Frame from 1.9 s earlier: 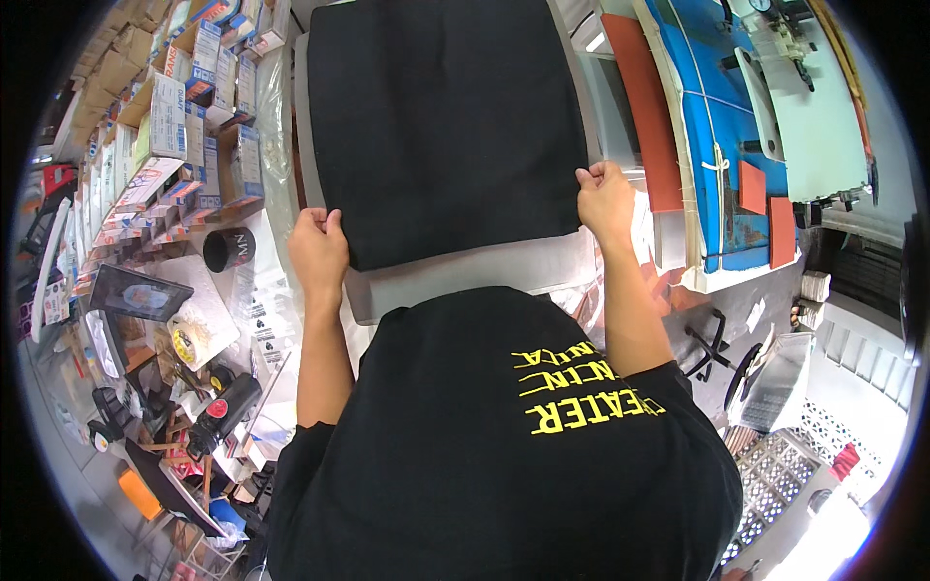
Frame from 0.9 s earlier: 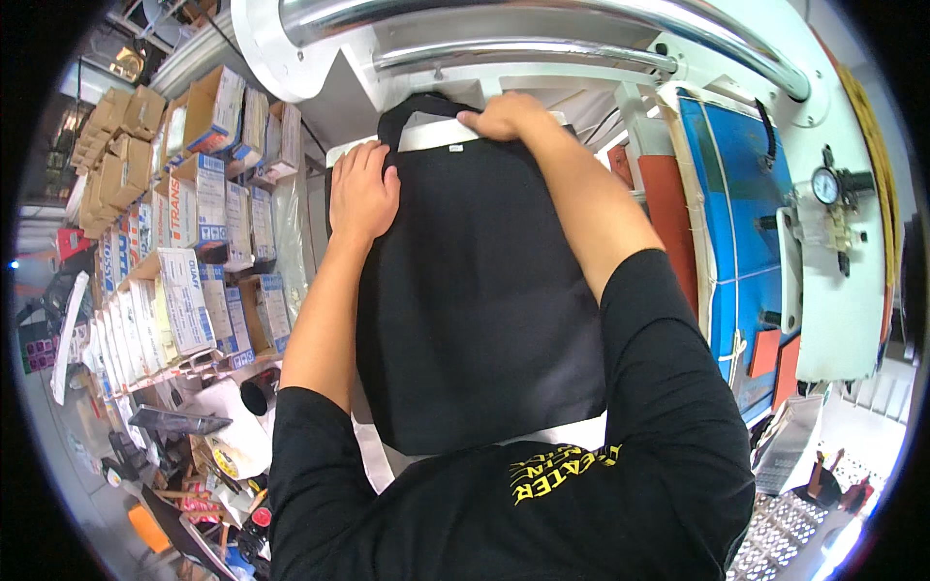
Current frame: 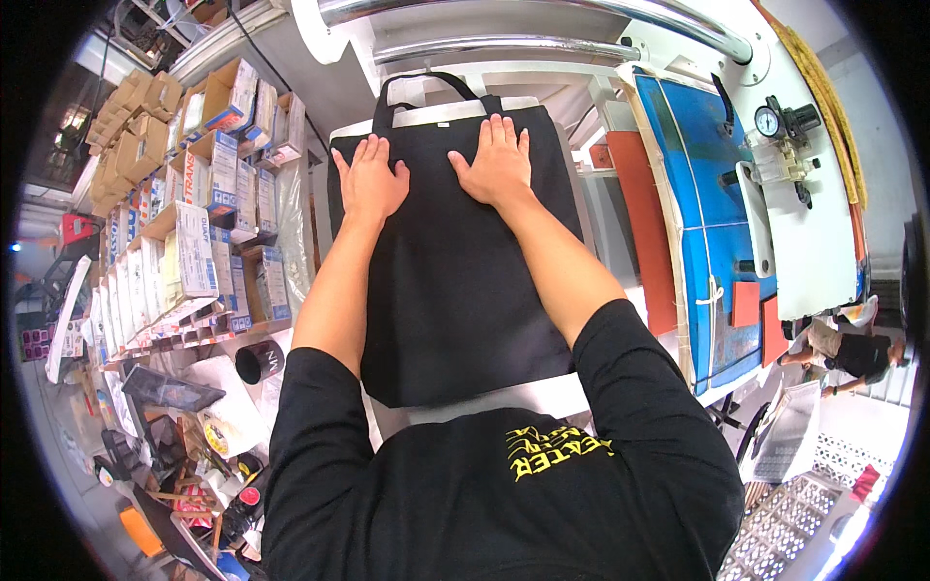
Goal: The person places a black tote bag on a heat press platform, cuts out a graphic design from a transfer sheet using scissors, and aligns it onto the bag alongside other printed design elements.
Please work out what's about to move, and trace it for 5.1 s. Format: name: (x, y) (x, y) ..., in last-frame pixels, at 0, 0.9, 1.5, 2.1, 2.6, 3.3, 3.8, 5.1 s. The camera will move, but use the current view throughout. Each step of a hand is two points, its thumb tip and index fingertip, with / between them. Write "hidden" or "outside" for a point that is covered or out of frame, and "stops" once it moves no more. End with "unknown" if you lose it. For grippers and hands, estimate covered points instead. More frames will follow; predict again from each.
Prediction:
black tote bag: (453, 254) (459, 252) (461, 249) (471, 243) stops
transfer sheet with racket design: hidden hidden hidden hidden (347, 507) (348, 503) (328, 492) (456, 269)
black-handled scissors: hidden hidden hidden hidden hidden hidden (884, 219) (522, 381)
left hand: (397, 165)/(377, 138) (363, 340)/(351, 326) (361, 351)/(350, 352) (355, 361)/(345, 356) (323, 467)/(299, 453) (337, 476)/(304, 454) (303, 489)/(289, 479) (489, 339)/(489, 319)
right hand: (455, 153)/(490, 118) (578, 303)/(591, 285) (594, 302)/(604, 301) (663, 303)/(668, 293) (868, 179)/(867, 165) (858, 185)/(854, 170) (881, 231)/(879, 205) (521, 403)/(515, 380)

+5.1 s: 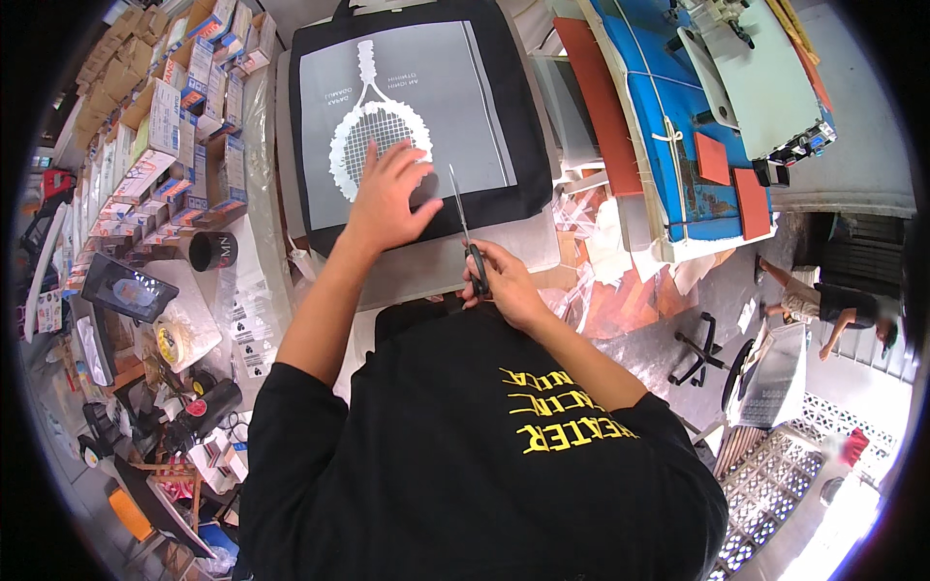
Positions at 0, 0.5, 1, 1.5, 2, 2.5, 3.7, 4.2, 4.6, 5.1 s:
transfer sheet with racket design: (392, 116) (389, 122) (391, 132) (391, 151) (383, 177) (347, 144) (349, 166) (352, 169) (350, 179) (362, 156)
black-handled scissors: (468, 240) (460, 241) (461, 225) (457, 184) (451, 119) (479, 240) (457, 237) (455, 218) (452, 202) (487, 199)
left hand: (428, 189)/(426, 166) (432, 195)/(438, 188) (435, 209)/(443, 200) (433, 217)/(441, 209) (441, 277)/(442, 255) (365, 174)/(342, 145) (421, 200)/(429, 188) (425, 205)/(434, 191) (421, 212)/(431, 200) (419, 200)/(383, 171)
right hand: (466, 260)/(462, 244) (457, 255)/(454, 244) (453, 231)/(453, 233) (455, 195)/(449, 193) (441, 124)/(439, 132) (487, 254)/(480, 253) (452, 249)/(452, 241) (448, 228)/(447, 223) (444, 210)/(443, 207) (488, 221)/(484, 213)

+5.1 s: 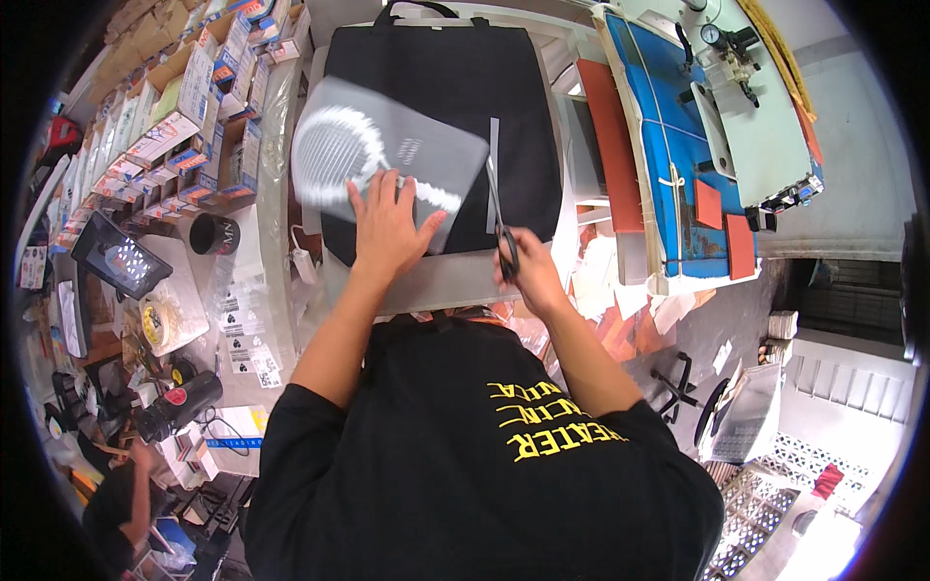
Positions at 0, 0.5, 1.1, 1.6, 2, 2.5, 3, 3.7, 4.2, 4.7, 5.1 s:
transfer sheet with racket design: (389, 163) (408, 131) (414, 144) (413, 160) (411, 169) (411, 171) (413, 171) (406, 181) (375, 174) (373, 166) (378, 172)
black-handled scissors: (501, 222) (465, 258) (464, 242) (463, 205) (466, 184) (470, 181) (470, 191) (462, 161) (510, 226) (466, 244) (466, 253)
left hand: (439, 214)/(407, 181) (438, 216)/(444, 195) (448, 214)/(450, 208) (450, 231)/(454, 224) (455, 240)/(458, 231) (444, 250)/(447, 241) (445, 249)/(446, 241) (444, 275)/(449, 268) (407, 188)/(373, 164) (441, 202)/(444, 195) (449, 209)/(450, 204)
right hand: (502, 243)/(496, 236) (468, 278)/(462, 268) (457, 250)/(454, 247) (461, 212)/(453, 223) (465, 187)/(460, 200) (465, 184)/(462, 192) (465, 198)/(462, 205) (458, 167)/(454, 175) (515, 241)/(509, 243) (462, 260)/(460, 254) (461, 264)/(459, 257)

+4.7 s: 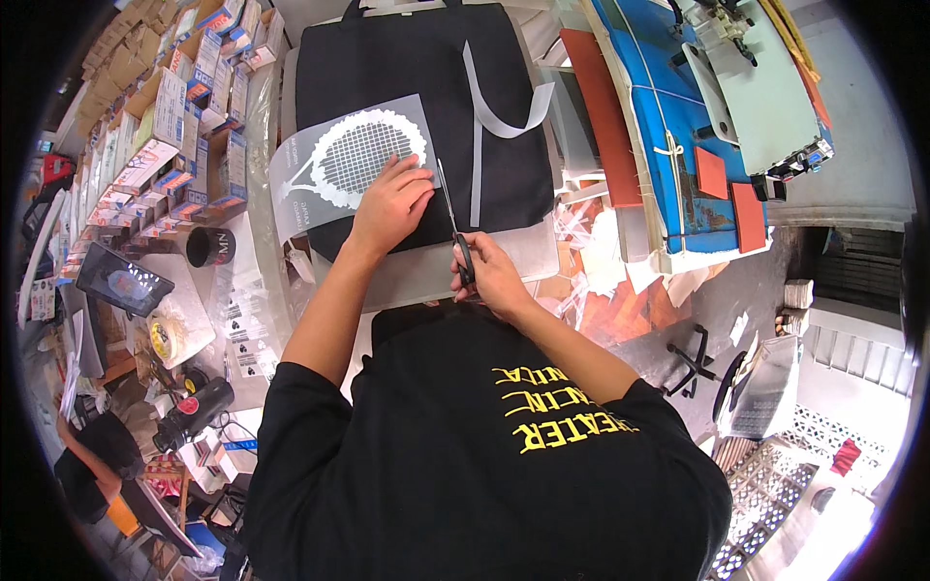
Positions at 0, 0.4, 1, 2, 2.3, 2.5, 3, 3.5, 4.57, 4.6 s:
transfer sheet with racket design: (349, 164) (354, 170) (354, 176) (372, 111) (372, 111) (374, 104) (292, 149) (278, 403) (286, 428) (286, 428)
black-handled scissors: (456, 232) (455, 242) (451, 220) (608, 280) (774, 244) (864, 139) hidden hidden hidden hidden
heat press head with blue platen: (705, 109) (705, 109) (705, 109) (705, 109) (705, 109) (705, 109) (705, 109) (698, 105) (384, 191) (369, 195)
long curled film strip: (501, 129) (501, 129) (501, 129) (526, 118) hidden hidden hidden hidden hidden hidden
left hand: (427, 191)/(429, 184) (435, 198)/(436, 193) (436, 204)/(436, 196) (539, 185)/(536, 142) (565, 271)/(580, 246) (401, 126)/(378, 102) (257, 220)/(264, 217) (260, 433)/(264, 432) (573, 310)/(573, 307) (577, 313)/(579, 317)
right hand: (453, 249)/(453, 242) (452, 253)/(452, 245) (447, 224)/(446, 224) (597, 305)/(603, 281) (767, 244)/(785, 220) (860, 150)/(862, 140) (807, 183)/(807, 186) (756, 157)/(756, 166) (542, 181)/(697, 107) (531, 180)/(687, 102)

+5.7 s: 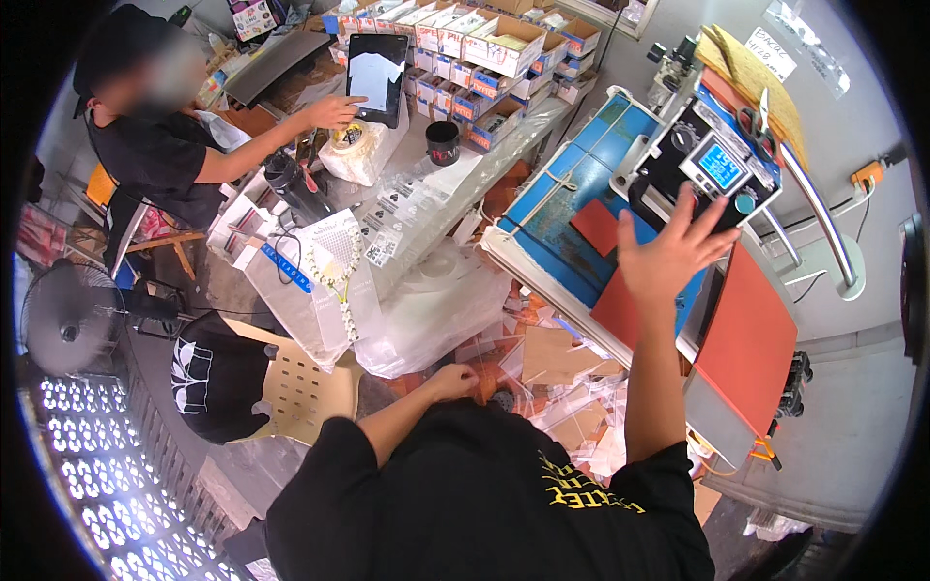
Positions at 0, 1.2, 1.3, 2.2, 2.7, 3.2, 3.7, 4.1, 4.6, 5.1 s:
heat press head with blue platen: (647, 189) (650, 205) (651, 206) (645, 215) (641, 219) (648, 221) (638, 215) (638, 201) (632, 154) (622, 146)
right hand: (631, 214)/(686, 184) (623, 238)/(652, 197) (623, 237)/(652, 196) (622, 233)/(647, 195) (620, 234)/(647, 195) (622, 235)/(648, 196) (614, 239)/(642, 195) (622, 222)/(654, 200) (641, 213)/(656, 220) (640, 207)/(660, 210)

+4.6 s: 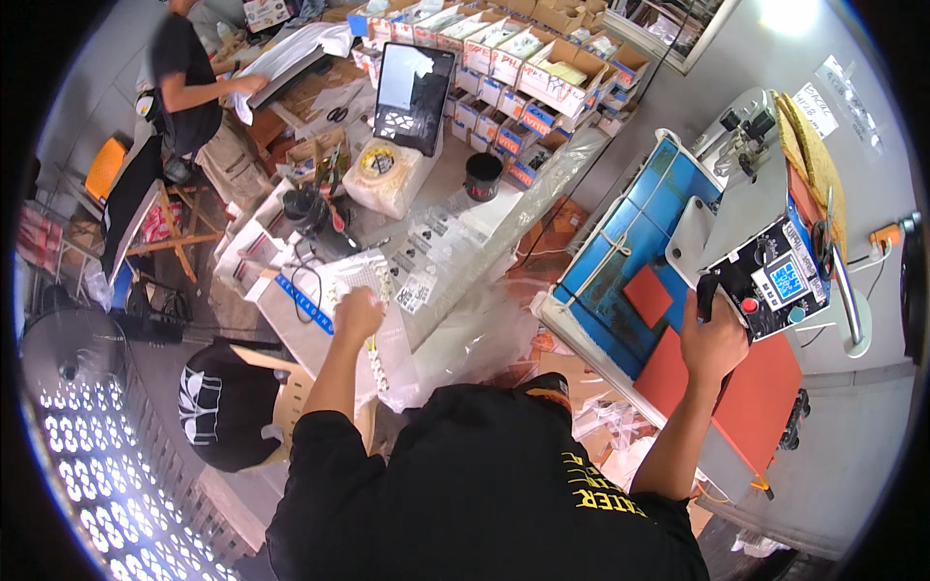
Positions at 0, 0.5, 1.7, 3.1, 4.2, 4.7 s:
transfer sheet with racket design: (371, 320) (372, 312) (586, 298) (532, 184) (655, 271) (664, 254)
heat press head with blue platen: (705, 247) (697, 238) (694, 236) (727, 287) (796, 362) (796, 362)
left hand: (379, 304)/(369, 296) (347, 293)/(339, 285) (538, 291)/(544, 285) (491, 180)/(487, 167) (643, 228)/(649, 210) (635, 236)/(641, 217)
right hand: (695, 295)/(707, 303) (696, 290)/(713, 295) (589, 373)/(595, 338) (726, 364)/(735, 391) (697, 335)/(698, 324) (677, 302)/(686, 300)

